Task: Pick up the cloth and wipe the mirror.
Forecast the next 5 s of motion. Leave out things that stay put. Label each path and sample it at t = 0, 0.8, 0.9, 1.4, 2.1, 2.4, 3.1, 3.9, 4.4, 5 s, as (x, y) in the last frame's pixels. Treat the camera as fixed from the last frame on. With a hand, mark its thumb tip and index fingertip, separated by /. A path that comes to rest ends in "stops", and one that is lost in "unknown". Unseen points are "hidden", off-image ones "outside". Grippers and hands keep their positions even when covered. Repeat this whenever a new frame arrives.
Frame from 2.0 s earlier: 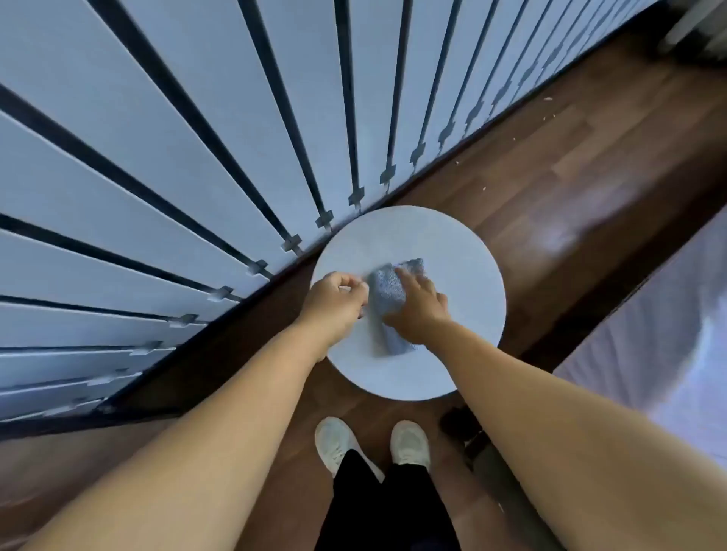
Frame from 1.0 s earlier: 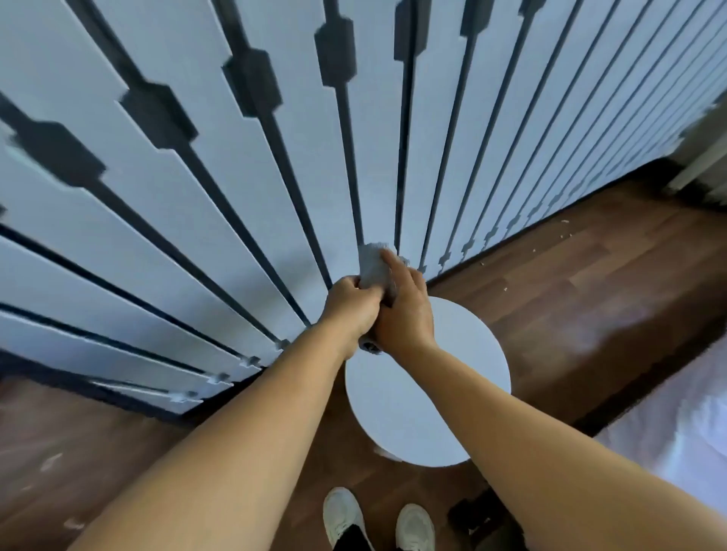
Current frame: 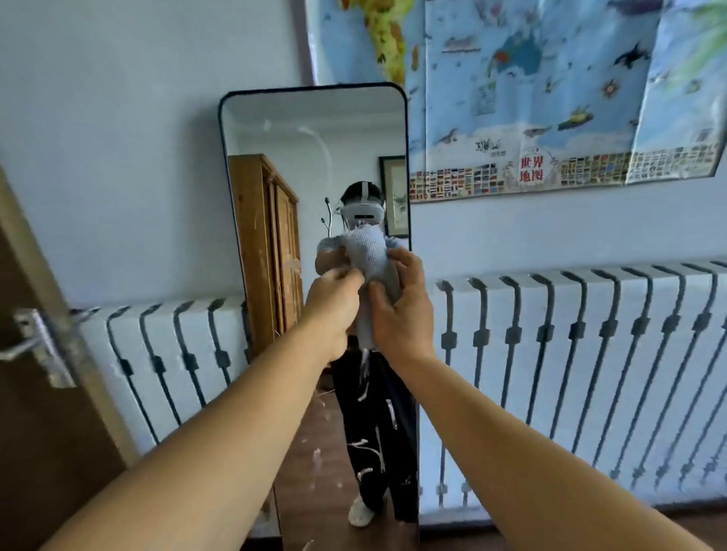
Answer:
gray cloth: (368, 264) (253, 161) (247, 157) (263, 108) (258, 104) (378, 113) (250, 101) (387, 161) (236, 183) (368, 201)
left hand: (360, 271)/(374, 270) (255, 162)/(269, 170) (239, 154)/(257, 167) (215, 171)/(224, 166) (228, 176)/(243, 170) (233, 178)/(246, 177) (232, 179)/(244, 171) (235, 180)/(243, 176) (221, 196)/(245, 207) (234, 212)/(244, 228)
right hand: (373, 281)/(382, 249) (261, 170)/(258, 144) (258, 164)/(253, 138) (274, 122)/(267, 92) (266, 132)/(256, 98) (379, 122)/(388, 101) (249, 122)/(252, 93) (380, 172)/(401, 154) (246, 212)/(239, 183) (362, 213)/(378, 195)

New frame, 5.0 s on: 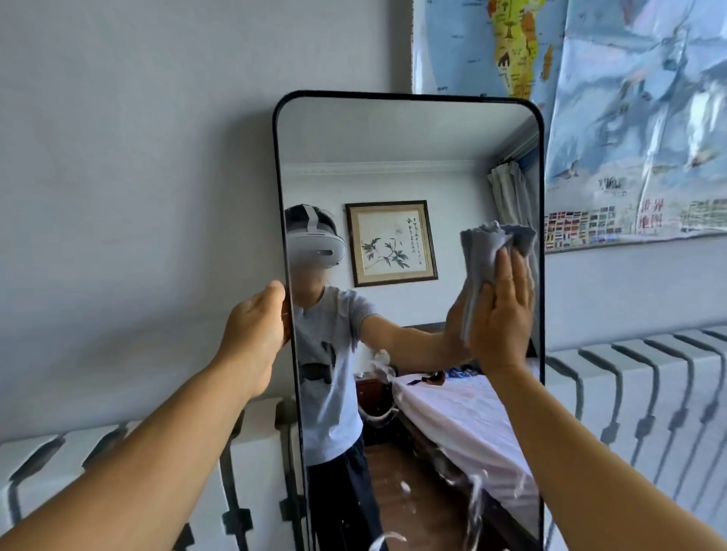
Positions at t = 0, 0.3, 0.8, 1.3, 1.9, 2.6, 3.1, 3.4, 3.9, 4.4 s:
gray cloth: (491, 259) (504, 275) (295, 330) (524, 331) (307, 354) (308, 384) (515, 358) (491, 360) (343, 380) (320, 430)
left hand: (283, 278)/(298, 304) (288, 299)/(294, 327) (259, 309)/(295, 320) (297, 336)/(300, 363) (279, 338)/(308, 351) (270, 358)/(307, 374) (294, 395)/(319, 389) (301, 406)/(326, 396) (266, 393)/(312, 392) (288, 396)/(306, 401)
right hand: (487, 277)/(502, 249) (496, 293)/(516, 268) (319, 370)/(295, 332) (519, 353)/(540, 323) (315, 394)/(310, 354) (320, 421)/(307, 385) (517, 378)/(524, 351) (490, 382)/(494, 356) (357, 414)/(350, 382) (328, 463)/(314, 433)

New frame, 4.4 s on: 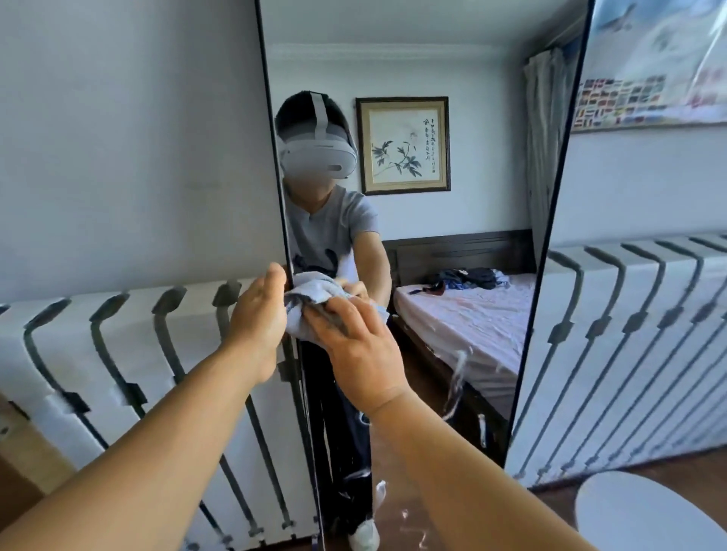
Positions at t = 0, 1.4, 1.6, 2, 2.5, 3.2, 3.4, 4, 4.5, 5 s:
gray cloth: (316, 300) (363, 313) (470, 294) (480, 295) (340, 357) (399, 337) (322, 378) (395, 334) (386, 352) (463, 354)
left hand: (282, 261)/(302, 275) (276, 320)/(301, 306) (284, 333)/(303, 321) (287, 346)/(303, 339) (290, 362)/(312, 367) (288, 367)/(296, 350) (284, 367)/(309, 368) (280, 363)/(300, 359) (284, 374)/(310, 372) (292, 383)/(317, 369)
right hand: (323, 329)/(309, 301) (373, 354)/(369, 317) (472, 317)/(474, 292) (487, 325)/(488, 293) (365, 388)/(341, 363) (398, 360)/(397, 338) (333, 409)/(318, 381) (395, 359)/(397, 334) (390, 380)/(383, 361) (465, 383)/(468, 357)

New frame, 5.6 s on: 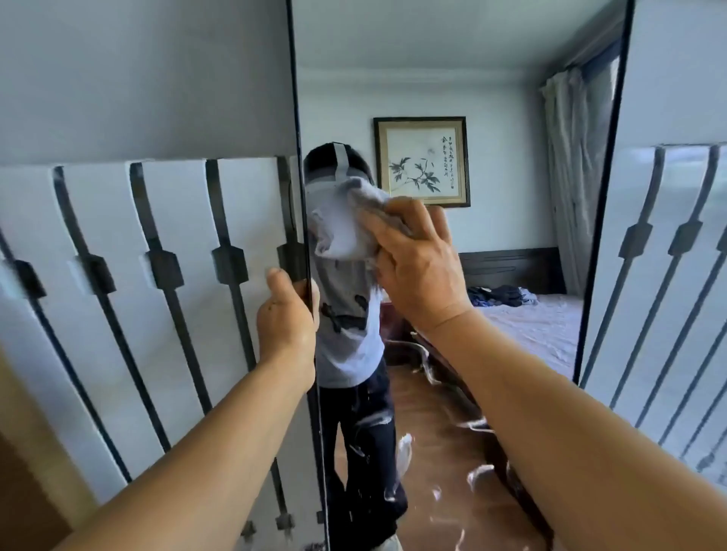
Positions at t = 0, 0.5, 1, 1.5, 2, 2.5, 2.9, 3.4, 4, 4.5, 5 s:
gray cloth: (345, 218) (335, 338) (449, 261) (509, 290) (437, 366) (477, 340) (335, 419) (352, 290) (505, 372) (356, 425) (381, 406)
left hand: (275, 264)/(317, 289) (287, 284)/(311, 312) (309, 314)/(319, 347) (314, 336)/(325, 373) (309, 340)/(317, 371) (311, 345)/(322, 380) (288, 365)/(317, 385) (284, 380)/(320, 367) (320, 412)/(329, 423) (313, 406)/(326, 424) (318, 401)/(322, 409)
right hand: (379, 240)/(361, 212) (354, 348)/(331, 324) (452, 290)/(458, 254) (513, 320)/(524, 289) (450, 394)/(449, 358) (484, 363)/(487, 337) (346, 435)/(325, 411) (359, 312)/(358, 276) (500, 393)/(514, 364) (367, 441)/(364, 418) (386, 426)/(389, 400)

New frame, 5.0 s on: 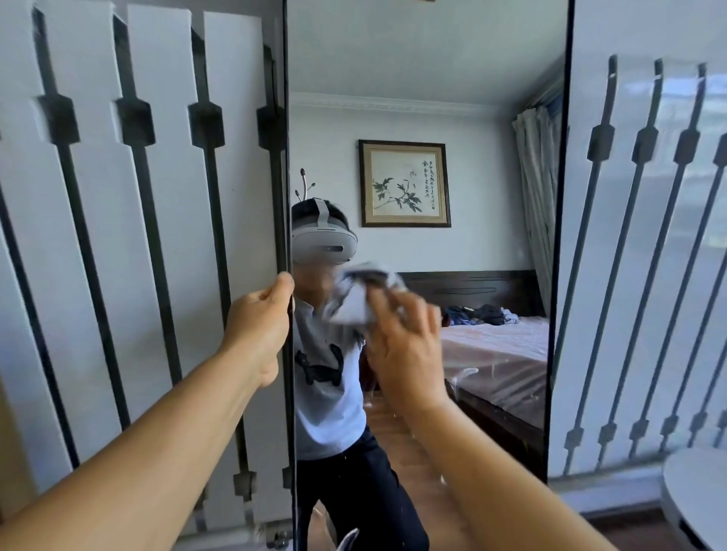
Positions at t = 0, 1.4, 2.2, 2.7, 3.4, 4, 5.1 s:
gray cloth: (361, 295) (480, 255) (487, 336) (415, 362) (316, 382) (384, 401) (375, 456)
left hand: (292, 272)/(297, 302) (287, 299)/(297, 323) (288, 298)/(308, 328) (295, 362)/(309, 381) (262, 385)/(306, 404) (285, 404)/(293, 423) (287, 418)/(296, 448)
right hand: (367, 321)/(370, 285) (486, 277)/(492, 251) (485, 357)/(497, 328) (418, 385)/(429, 354) (334, 409)/(323, 371) (384, 431)/(384, 394) (381, 479)/(389, 453)

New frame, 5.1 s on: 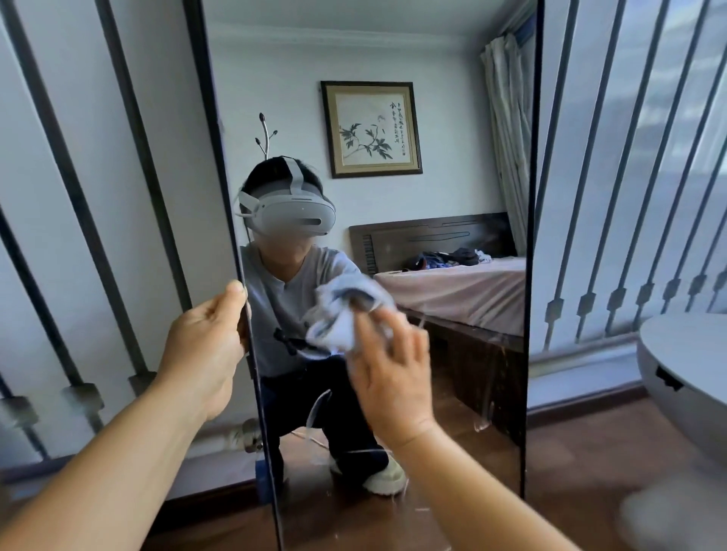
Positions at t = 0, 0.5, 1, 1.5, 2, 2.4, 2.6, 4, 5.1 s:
gray cloth: (344, 315) (466, 237) (420, 293) (408, 304) (376, 228) (379, 222) (347, 330) (438, 323) (458, 383)
left hand: (236, 277)/(251, 312) (239, 283)/(255, 314) (236, 285)/(260, 310) (235, 285)/(254, 317) (233, 288)/(252, 298) (235, 288)/(257, 300) (236, 287)/(260, 304) (234, 377)/(271, 379) (247, 392)/(283, 414)
right hand: (353, 340)/(359, 307) (463, 260)/(477, 229) (426, 320)/(436, 287) (420, 326)/(426, 294) (391, 254)/(395, 216) (396, 245)/(400, 209) (362, 351)/(364, 317) (433, 346)/(453, 320) (462, 409)/(473, 378)

